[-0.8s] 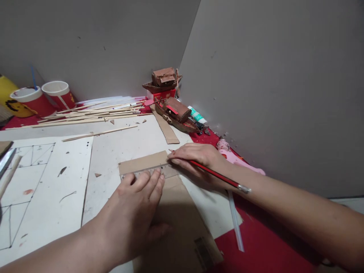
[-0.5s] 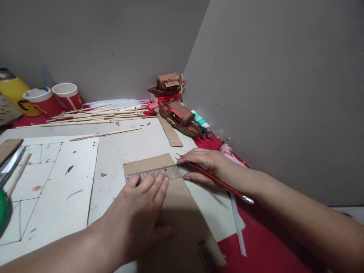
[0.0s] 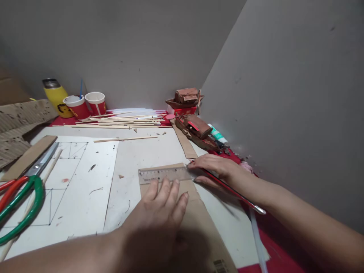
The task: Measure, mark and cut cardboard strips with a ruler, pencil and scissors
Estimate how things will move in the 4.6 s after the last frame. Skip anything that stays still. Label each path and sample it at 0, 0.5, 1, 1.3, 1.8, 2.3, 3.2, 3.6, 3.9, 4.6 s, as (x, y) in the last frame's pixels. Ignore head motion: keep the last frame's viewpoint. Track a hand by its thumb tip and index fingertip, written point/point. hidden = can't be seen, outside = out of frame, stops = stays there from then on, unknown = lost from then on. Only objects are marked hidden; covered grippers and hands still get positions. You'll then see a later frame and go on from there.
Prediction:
red and black pencil: (225, 186) (224, 185) (221, 185) (220, 185) (219, 185) (234, 165) (196, 147) (195, 149) (197, 147) (198, 147)
left hand: (189, 243)/(186, 197) (191, 243)/(183, 192) (192, 243)/(184, 193) (191, 242)/(184, 192) (192, 243)/(184, 193) (188, 239)/(182, 190) stops
right hand: (196, 178)/(187, 170) (197, 177)/(188, 169) (194, 177)/(186, 171) (194, 177)/(185, 170) (194, 176)/(185, 170) (194, 161)/(184, 157) (173, 156)/(180, 164) stops

